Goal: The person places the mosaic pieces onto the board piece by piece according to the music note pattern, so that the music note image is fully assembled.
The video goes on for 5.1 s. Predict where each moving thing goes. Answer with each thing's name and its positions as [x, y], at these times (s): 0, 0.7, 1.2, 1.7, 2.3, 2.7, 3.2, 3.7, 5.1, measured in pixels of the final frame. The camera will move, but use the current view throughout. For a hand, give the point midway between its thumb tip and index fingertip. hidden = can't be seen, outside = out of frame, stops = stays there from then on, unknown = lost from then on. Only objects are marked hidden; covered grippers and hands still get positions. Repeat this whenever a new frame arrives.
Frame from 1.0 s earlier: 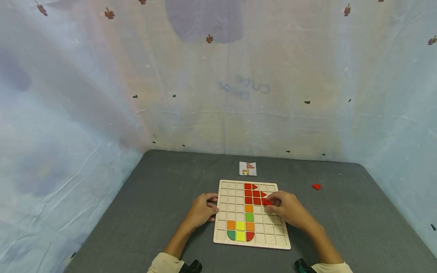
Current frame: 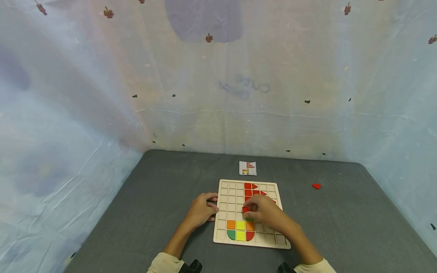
right hand: [241, 213] [237, 215] [236, 216] [240, 212] [265, 194] [287, 185] [307, 182] [315, 184] [316, 188]

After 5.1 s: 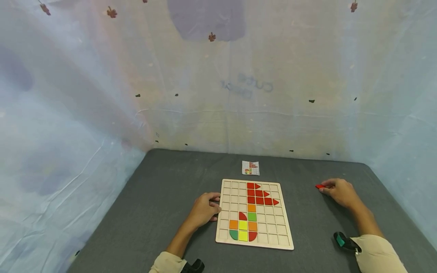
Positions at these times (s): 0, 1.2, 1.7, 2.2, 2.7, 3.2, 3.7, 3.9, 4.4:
red quarter-circle mosaic piece: [320, 187] [288, 192] [270, 195] [256, 200] [246, 207] [238, 212] [235, 215] stops
right hand: [320, 189] [286, 195] [269, 196] [254, 203] [242, 209] [235, 213] [231, 216] stops

